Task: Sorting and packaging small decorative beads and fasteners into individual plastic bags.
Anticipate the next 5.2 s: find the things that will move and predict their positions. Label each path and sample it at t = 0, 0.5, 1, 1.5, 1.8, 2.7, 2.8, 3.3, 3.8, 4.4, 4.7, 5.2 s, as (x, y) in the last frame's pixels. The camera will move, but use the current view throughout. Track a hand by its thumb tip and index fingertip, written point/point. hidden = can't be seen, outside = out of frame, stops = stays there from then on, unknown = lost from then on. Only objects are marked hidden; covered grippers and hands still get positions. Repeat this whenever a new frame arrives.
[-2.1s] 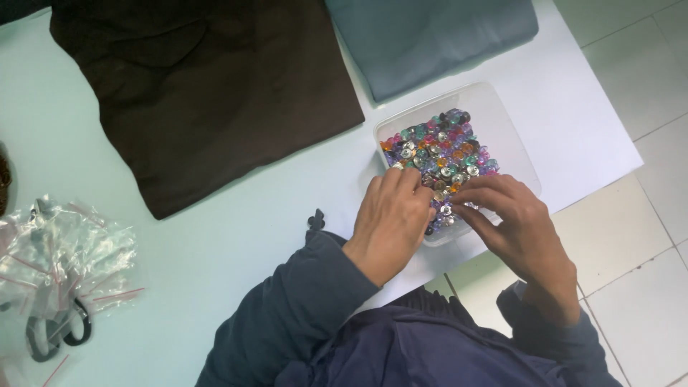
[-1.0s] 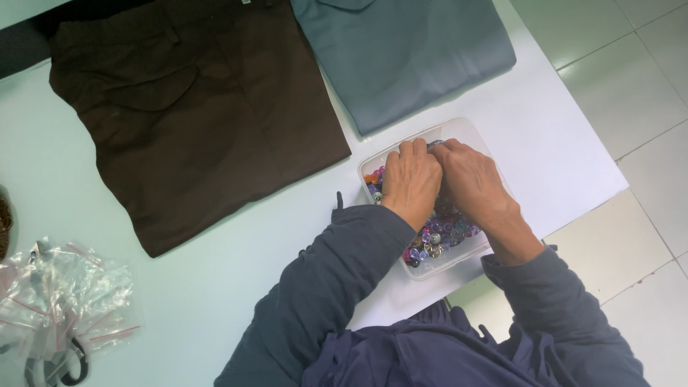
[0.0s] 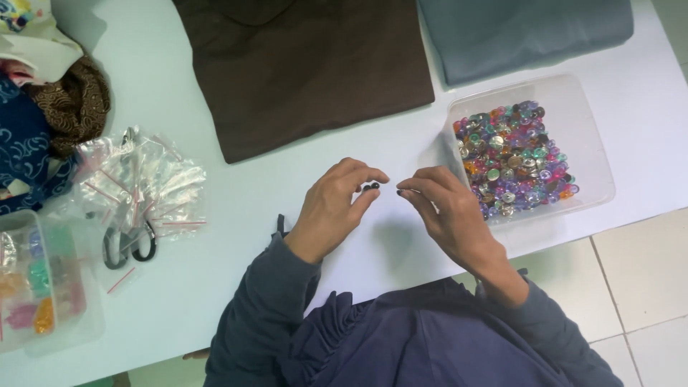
small black button: (400, 192) (377, 190) (382, 192) (382, 192) (382, 192) hidden hidden hidden hidden hidden hidden hidden
small black button: hidden hidden hidden hidden hidden (426, 190) (400, 194) (385, 190) (383, 190) (379, 190) stops
left hand: (375, 193)/(384, 179) (369, 203)/(367, 182) (367, 201)/(370, 181) (532, 178)/(540, 169) (546, 182)/(550, 176) (403, 187)/(422, 179) (376, 199)/(389, 185) (364, 204)/(371, 182) (364, 205)/(369, 182) (460, 171)/(472, 152) (530, 139)/(535, 135) (521, 148)/(520, 140)
right hand: (404, 191)/(401, 185) (384, 188)/(384, 186) (392, 194)/(387, 183) (582, 169)/(580, 168) (575, 181)/(573, 175) (425, 197)/(432, 185) (399, 202)/(402, 191) (389, 190)/(387, 183) (387, 195)/(383, 183) (467, 203)/(467, 190) (565, 133)/(567, 132) (541, 146)/(545, 143)

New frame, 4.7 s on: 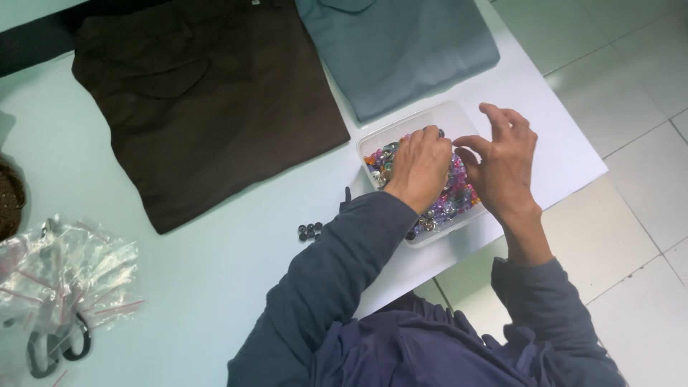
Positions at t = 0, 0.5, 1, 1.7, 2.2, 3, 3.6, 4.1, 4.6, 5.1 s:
small black button: hidden hidden hidden (332, 233) (333, 230) (328, 224) (329, 223) (328, 231) (345, 199) (345, 199)
left hand: (438, 158)/(440, 153) (437, 165)/(435, 158) (420, 165)/(427, 159) (313, 250)/(309, 221) (317, 242)/(313, 224) (304, 245)/(297, 223) (305, 242)/(298, 225) (305, 235)/(293, 219) (429, 182)/(426, 177) (428, 166)/(424, 150)
right hand: (463, 148)/(464, 148) (452, 160)/(454, 157) (437, 155)/(443, 152) (328, 236)/(326, 230) (329, 235)/(326, 226) (324, 240)/(313, 229) (324, 241)/(314, 229) (325, 243)/(315, 228) (446, 171)/(441, 166) (445, 150)/(435, 136)

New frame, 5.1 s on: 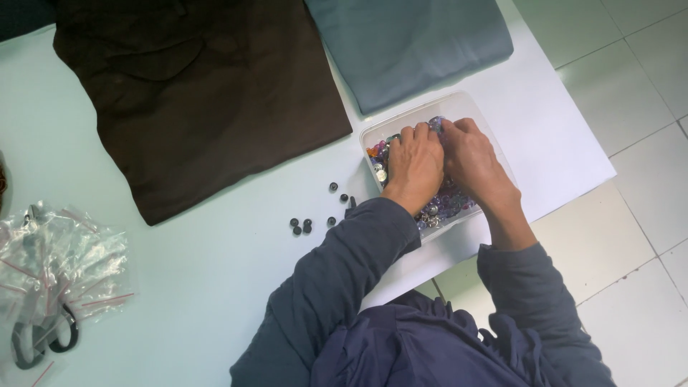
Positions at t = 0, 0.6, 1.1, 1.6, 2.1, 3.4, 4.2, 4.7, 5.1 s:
left hand: (432, 163)/(429, 146) (428, 163)/(425, 163) (423, 148)/(437, 139) (429, 143)/(446, 136) (319, 197)/(330, 177) (300, 242)/(302, 220) (298, 247)/(298, 220) (297, 250)/(296, 219) (294, 251)/(292, 219)
right hand: (451, 147)/(441, 131) (441, 155)/(432, 144) (448, 144)/(444, 118) (449, 140)/(451, 115) (377, 231)/(364, 221) (320, 237)/(310, 219) (316, 238)/(309, 220) stops

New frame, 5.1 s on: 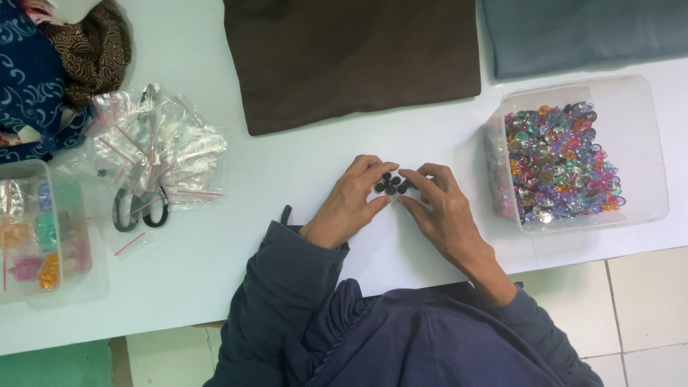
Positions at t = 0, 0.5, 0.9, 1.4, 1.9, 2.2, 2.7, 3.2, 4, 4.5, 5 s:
small black button: hidden hidden hidden hidden hidden hidden hidden (497, 185) (430, 181) hidden hidden
left hand: (385, 200)/(395, 167) (500, 189)/(519, 173) (532, 196)/(531, 177) (569, 134)/(601, 109) (524, 145)/(536, 143) (518, 139)/(527, 137) (536, 155)/(542, 153) (469, 183)/(487, 180) (448, 182)/(450, 164) (518, 199)/(518, 197) (522, 197)/(521, 193)
right hand: (405, 199)/(404, 174) (536, 193)/(542, 173) (553, 202)/(558, 172) (618, 143)/(627, 129) (563, 157)/(560, 142) (546, 148)/(549, 152) (566, 157)/(565, 151) (495, 192)/(498, 179) (464, 192)/(463, 178) (535, 210)/(537, 205) (522, 214)/(543, 213)

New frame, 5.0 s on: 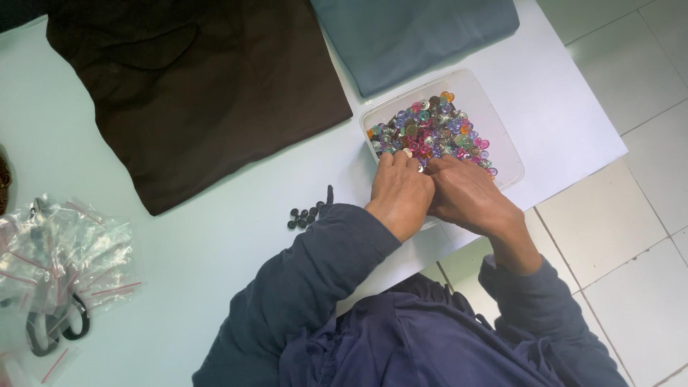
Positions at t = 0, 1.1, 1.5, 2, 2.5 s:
left hand: (411, 197)/(409, 194) (288, 240)/(277, 208) (291, 233)/(285, 204) (122, 279)/(110, 261) (50, 330)/(34, 317)
right hand: (419, 211)/(436, 204) (312, 218)/(307, 206) (305, 219)/(301, 204) (173, 266)/(164, 253) (5, 309)/outside

